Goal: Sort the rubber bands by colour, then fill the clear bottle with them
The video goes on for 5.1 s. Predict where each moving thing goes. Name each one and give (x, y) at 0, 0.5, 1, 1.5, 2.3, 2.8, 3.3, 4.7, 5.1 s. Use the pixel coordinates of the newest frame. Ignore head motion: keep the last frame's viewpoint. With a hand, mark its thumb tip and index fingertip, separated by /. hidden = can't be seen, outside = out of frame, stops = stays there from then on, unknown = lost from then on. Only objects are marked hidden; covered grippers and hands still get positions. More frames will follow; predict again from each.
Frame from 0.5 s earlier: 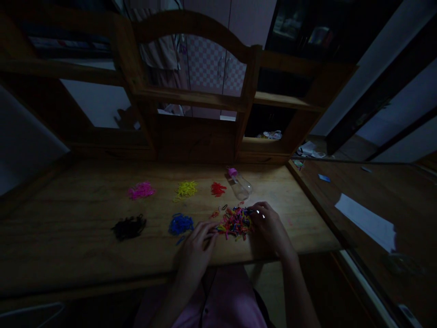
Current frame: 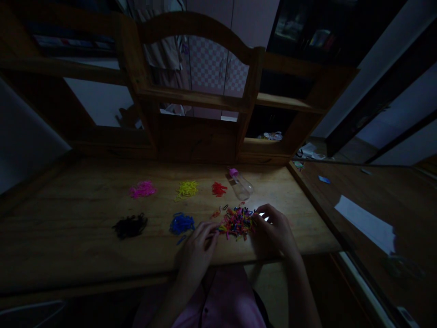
red rubber band: (216, 213) (216, 213) (216, 213) (216, 213) (218, 211) (217, 186) hidden hidden hidden
left hand: (216, 233)/(221, 227) (218, 234)/(223, 225) (219, 233)/(221, 235) (216, 220)/(217, 224) (215, 215)/(213, 216) (216, 190)/(218, 190) (221, 218)/(218, 214) (222, 229)/(229, 228) (224, 228)/(226, 229)
right hand: (258, 214)/(257, 215) (259, 219)/(255, 217) (263, 219)/(258, 216) (274, 218)/(270, 214) stops

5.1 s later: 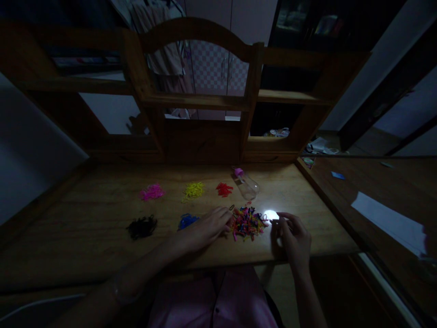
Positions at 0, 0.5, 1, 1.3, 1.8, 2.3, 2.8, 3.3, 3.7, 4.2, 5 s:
yellow rubber band: (229, 227) (193, 190) hidden hidden hidden hidden hidden hidden hidden hidden hidden
red rubber band: hidden hidden hidden hidden hidden hidden hidden (232, 209) (236, 215) (238, 219) (219, 202)
left hand: (230, 228)/(232, 229) (196, 194)/(196, 194) (217, 207)/(220, 207) (230, 217)/(236, 217) (233, 216)/(237, 216) (235, 222)/(237, 222) (232, 219)/(233, 220) (233, 211)/(231, 211) (237, 214)/(236, 212) (239, 221)/(232, 217) (218, 205)/(218, 202)
right hand: (283, 219)/(280, 216) (283, 220)/(280, 215) (283, 220)/(280, 215) (283, 220)/(280, 216) (283, 220)/(280, 216) (282, 220)/(280, 216) (283, 220)/(280, 215) (283, 219)/(280, 215) (248, 223)/(248, 201) (247, 223)/(243, 218) (253, 215)/(249, 213)

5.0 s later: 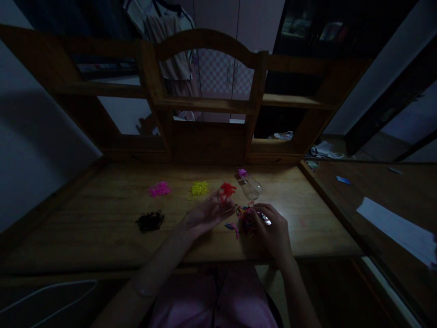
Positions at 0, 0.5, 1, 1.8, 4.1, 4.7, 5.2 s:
red rubber band: (224, 198) (216, 188) (223, 185) hidden hidden hidden hidden
left hand: (223, 200)/(223, 198) (215, 190)/(213, 190) (225, 186)/(227, 186) (216, 204)/(217, 207) (258, 203)/(255, 200) (252, 203)/(255, 204) (254, 204)/(252, 204)
right hand: (256, 213)/(251, 211) (272, 216)/(271, 216) (284, 215)/(279, 216) (284, 214)/(279, 216) unknown

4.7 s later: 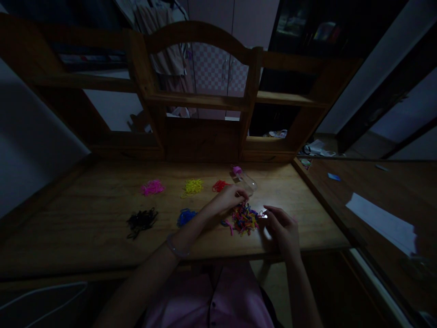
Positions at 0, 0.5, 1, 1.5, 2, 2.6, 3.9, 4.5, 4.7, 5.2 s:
pink rubber band: hidden hidden (246, 202) (250, 206) (245, 218) (148, 185) hidden hidden hidden hidden
left hand: (246, 200)/(249, 201) (248, 201)/(246, 202) (250, 201)/(248, 201) (251, 207)/(251, 204) (243, 218)/(243, 216) (159, 236)/(161, 234) (120, 225)/(115, 218) (125, 224)/(118, 225) (177, 231)/(176, 227) (231, 225)/(232, 222)
right hand: (269, 213)/(266, 208) (269, 212)/(265, 209) (268, 212)/(265, 209) (265, 214)/(261, 209) (251, 222)/(249, 217) (152, 186)/(150, 183) (171, 187)/(170, 188) (244, 226)/(241, 208) (247, 229)/(247, 212) (260, 232)/(259, 219)

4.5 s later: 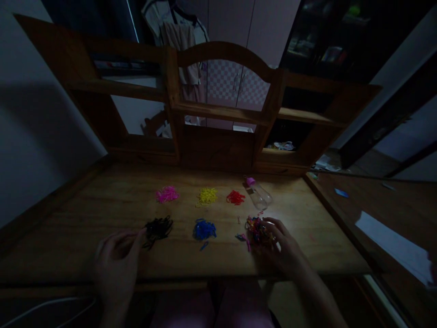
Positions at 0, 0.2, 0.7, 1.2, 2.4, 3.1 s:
pink rubber band: (248, 245) (248, 245) hidden hidden (248, 249) (242, 236)
left hand: (145, 233)/(137, 234) (198, 244)/(196, 240) (249, 241)/(250, 237) (250, 243)/(254, 240) (240, 251)/(250, 251) (240, 236)/(241, 228)
right hand: (264, 243)/(261, 223) (267, 246)/(266, 228) (282, 251)/(280, 237) (287, 251)/(283, 240) (290, 247)/(285, 238) (265, 224)/(255, 220)

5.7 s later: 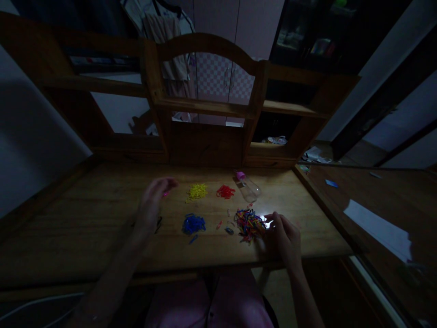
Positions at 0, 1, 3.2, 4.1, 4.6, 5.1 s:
left hand: (168, 187)/(169, 181) (225, 197)/(230, 193) (165, 186)/(162, 184) (247, 209)/(246, 208) (245, 208)/(248, 208) (249, 208)/(249, 206)
right hand: (276, 216)/(267, 220) (279, 222)/(269, 224) (278, 221)/(271, 226) (287, 221)/(278, 223) stops

